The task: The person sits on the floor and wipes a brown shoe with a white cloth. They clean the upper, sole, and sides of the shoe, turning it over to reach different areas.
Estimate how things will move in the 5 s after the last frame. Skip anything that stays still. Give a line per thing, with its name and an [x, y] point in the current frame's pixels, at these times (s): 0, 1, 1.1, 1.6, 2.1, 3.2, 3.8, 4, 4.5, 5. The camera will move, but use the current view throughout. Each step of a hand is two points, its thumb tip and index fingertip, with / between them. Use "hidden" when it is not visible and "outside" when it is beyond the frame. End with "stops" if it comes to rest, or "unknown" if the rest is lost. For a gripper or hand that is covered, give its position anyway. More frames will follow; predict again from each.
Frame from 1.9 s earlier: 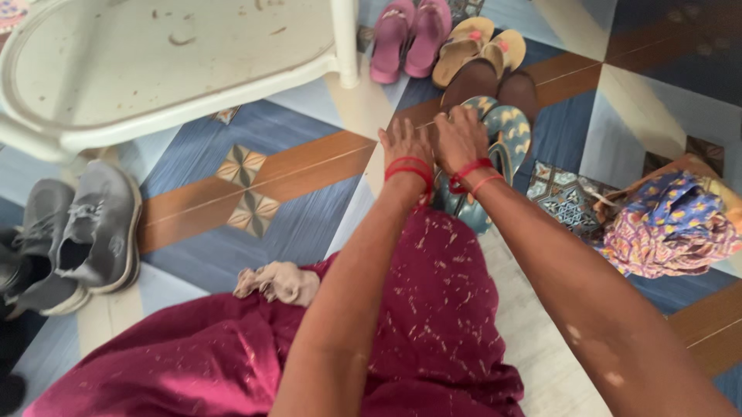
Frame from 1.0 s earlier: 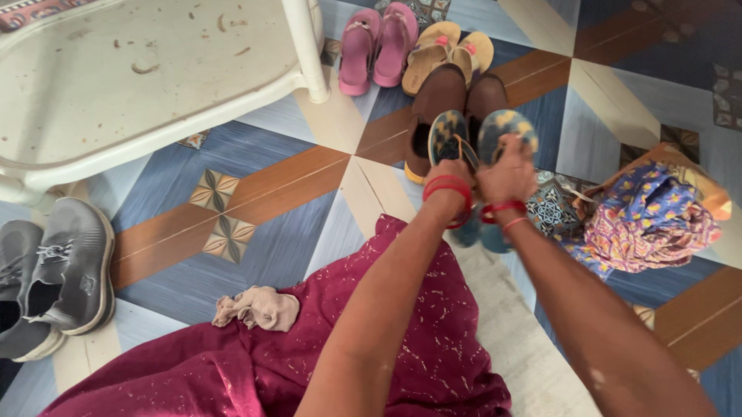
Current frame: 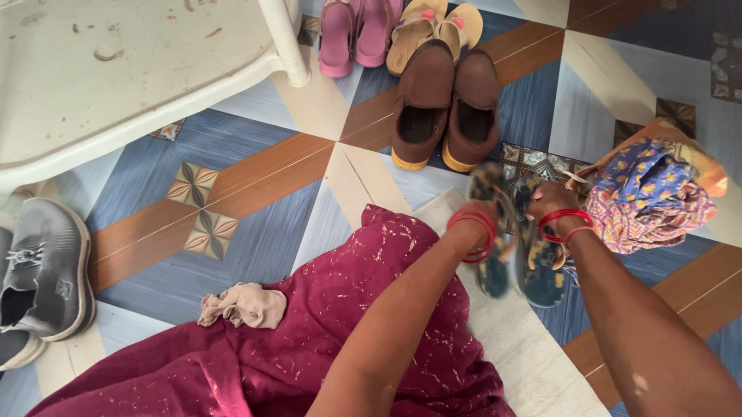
teal patterned flip-flop: [492, 232] [470, 225] [470, 225] [470, 225] [470, 225] [470, 225] [470, 225] hidden hidden hidden
teal patterned flip-flop: [540, 241] [544, 224] [544, 224] [544, 224] [544, 224] [544, 224] hidden hidden hidden hidden
brown slip-on shoe with yellow sole: [421, 104] [365, 114] [330, 115] [143, 242] [109, 274] [132, 256] stops
brown slip-on shoe with yellow sole: [472, 110] [454, 112] [443, 112] [249, 195] [222, 219] [231, 231] [211, 230] [210, 237] [209, 242] [204, 244]
white cloth: [245, 306] [245, 306] [245, 306] [245, 306] [245, 306] [251, 211] [200, 232] [193, 205] [184, 233] [179, 206]
left hand: [491, 227]/[488, 219] [393, 146]/[392, 154] [371, 148]/[370, 150] [219, 248]/[208, 243] [178, 282]/[175, 280] [240, 222]/[255, 230] [165, 234]/[211, 207] [164, 234]/[216, 208] [160, 241]/[209, 210] [157, 241]/[207, 212]
right hand: [531, 215]/[536, 207] [456, 153]/[465, 138] [445, 150]/[454, 133] [287, 222]/[286, 204] [236, 284]/[226, 281] [255, 209]/[244, 191] [220, 236]/[202, 234] [213, 202]/[197, 204] [211, 234]/[194, 232] [200, 212]/[185, 207]

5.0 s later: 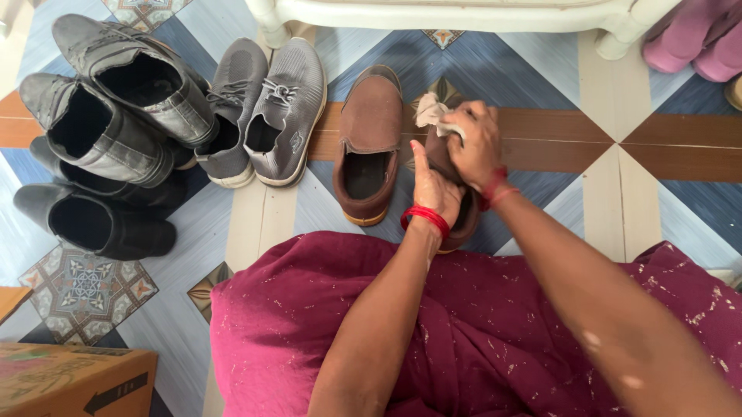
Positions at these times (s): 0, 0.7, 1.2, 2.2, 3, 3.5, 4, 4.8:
white cloth: [438, 116] [447, 111] [435, 136] [498, 123] [474, 162] [463, 116] [460, 110] [490, 73]
right hand: [453, 134]/[444, 121] [461, 122]/[462, 98] [455, 141]/[448, 126] [514, 126]/[515, 111] [465, 171]/[466, 147] [459, 122]/[458, 94] [465, 118]/[454, 94] [490, 96]/[488, 63]

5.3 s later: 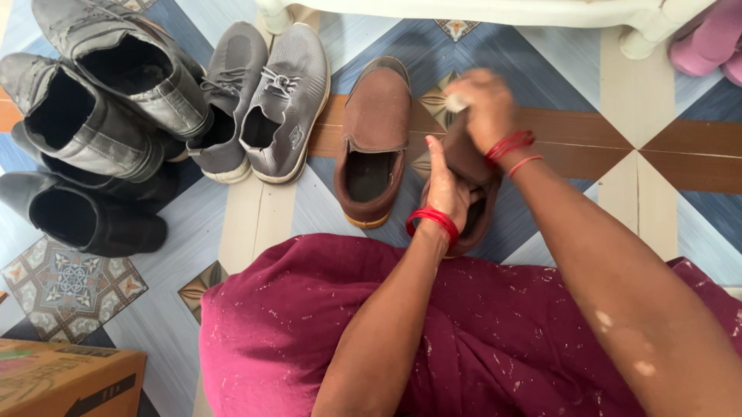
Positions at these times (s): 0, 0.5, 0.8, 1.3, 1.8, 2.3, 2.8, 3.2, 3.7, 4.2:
brown slip-on shoe with yellow sole: [471, 169] [470, 170] [467, 175] [462, 173] [465, 170] [463, 168] [454, 169] [461, 156] [454, 159] [454, 159]
white cloth: [458, 101] [464, 97] [469, 121] [474, 127] [483, 148] [478, 198] [500, 193] [518, 171] [485, 127] [481, 152]
left hand: [425, 140]/[465, 141] [427, 141]/[467, 140] [422, 143]/[466, 139] [420, 141]/[464, 133] [423, 140]/[466, 135] [414, 142]/[456, 134] [486, 183]/[474, 189] [468, 159]/[460, 173] [455, 162]/[448, 175] [448, 163]/[453, 167]
right hand: [473, 101]/[451, 91] [479, 97]/[455, 88] [478, 126]/[462, 115] [480, 131]/[467, 119] [495, 160]/[479, 142] [489, 217]/[475, 197] [495, 203]/[495, 174] [520, 187]/[525, 151] [502, 139]/[489, 113] [495, 165]/[486, 140]

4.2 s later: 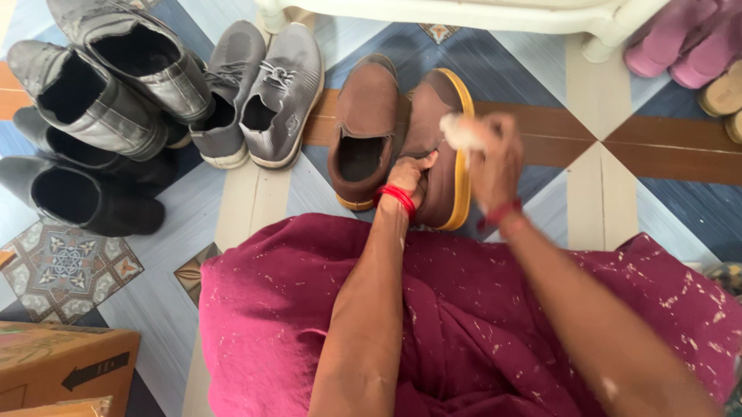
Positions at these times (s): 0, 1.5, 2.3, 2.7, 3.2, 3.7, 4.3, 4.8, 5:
brown slip-on shoe with yellow sole: [438, 148] [436, 143] [433, 145] [435, 142] [444, 165] [474, 180] [469, 177] stops
white cloth: [463, 133] [444, 152] [446, 139] [454, 210] [499, 231] [552, 221] [532, 228] [531, 199] [526, 223]
left hand: [433, 152]/[437, 156] [425, 153]/[433, 155] [424, 150]/[430, 150] [426, 145]/[432, 147] [451, 173]/[447, 179] [481, 151]/[483, 137] [463, 153]/[474, 148] [472, 154]/[478, 148] [469, 156]/[478, 147]
right hand: [475, 146]/[467, 121] [460, 162]/[441, 141] [463, 152]/[442, 131] [465, 226]/[447, 209] [501, 248]/[504, 218] [537, 228]/[571, 205] [532, 243]/[543, 219] [528, 208]/[532, 183] [520, 232]/[532, 207]

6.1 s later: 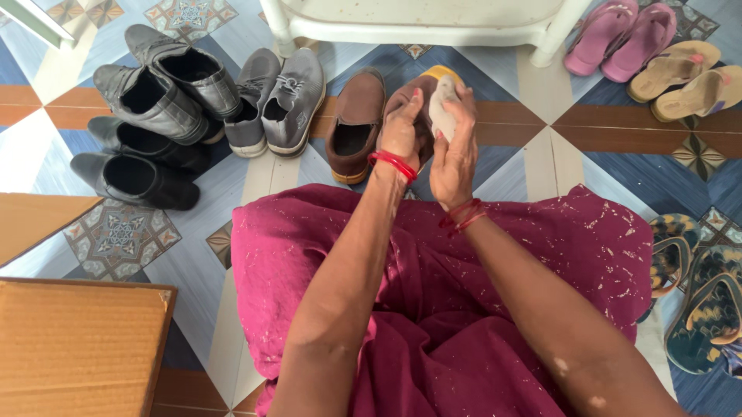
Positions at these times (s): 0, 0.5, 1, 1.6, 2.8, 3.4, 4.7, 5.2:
brown slip-on shoe with yellow sole: [424, 110] [412, 102] [393, 100] [376, 97] [363, 103] [361, 107] [388, 131] [390, 131]
white cloth: [444, 107] [424, 90] [410, 74] [409, 88] [407, 133] [406, 171] [396, 105] [408, 109]
left hand: [416, 95]/[429, 96] [399, 84]/[407, 79] [394, 74]/[400, 72] [355, 83]/[364, 79] [333, 86]/[342, 84] [317, 87]/[323, 83] [353, 109]/[363, 108] [345, 113]/[331, 104]
right hand: [443, 129]/[450, 98] [430, 117]/[426, 86] [418, 101]/[408, 65] [403, 105]/[413, 76] [401, 143]/[411, 119] [405, 166]/[411, 148] [409, 131]/[403, 99] [415, 132]/[412, 104]

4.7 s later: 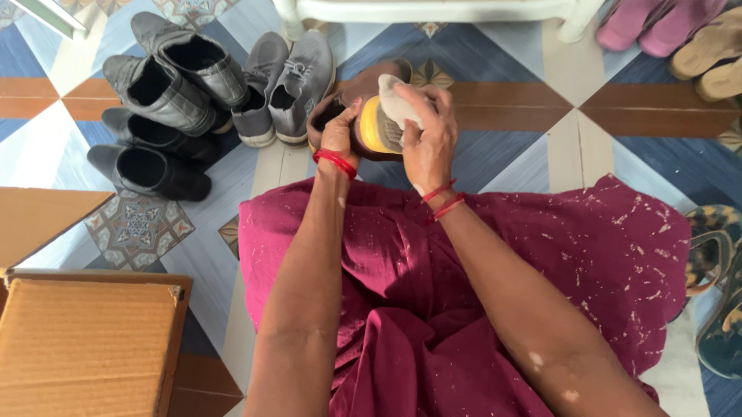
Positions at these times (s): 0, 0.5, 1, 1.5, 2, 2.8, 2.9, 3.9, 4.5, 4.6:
brown slip-on shoe with yellow sole: [394, 125] [396, 126] [404, 130] [405, 134] [405, 136] [398, 133] [397, 130] stops
white cloth: [398, 102] [413, 103] [438, 107] [447, 112] [443, 108] [349, 129] [353, 142] [341, 130] [396, 146] [392, 147]
left hand: [357, 104]/[367, 102] [349, 109]/[335, 98] [350, 111]/[358, 103] [352, 113]/[359, 107] [354, 115]/[361, 108] [346, 116]/[355, 110] [345, 115]/[356, 109] [343, 119]/[353, 111] [340, 114]/[352, 112] [339, 114]/[352, 113]
right hand: [413, 129]/[405, 96] [421, 128]/[416, 99] [449, 116]/[440, 90] [453, 110]/[444, 92] [446, 108]/[440, 91] [372, 135]/[344, 130] [368, 161]/[342, 156] [359, 147]/[334, 136] [405, 161]/[392, 143] [405, 164]/[392, 144]

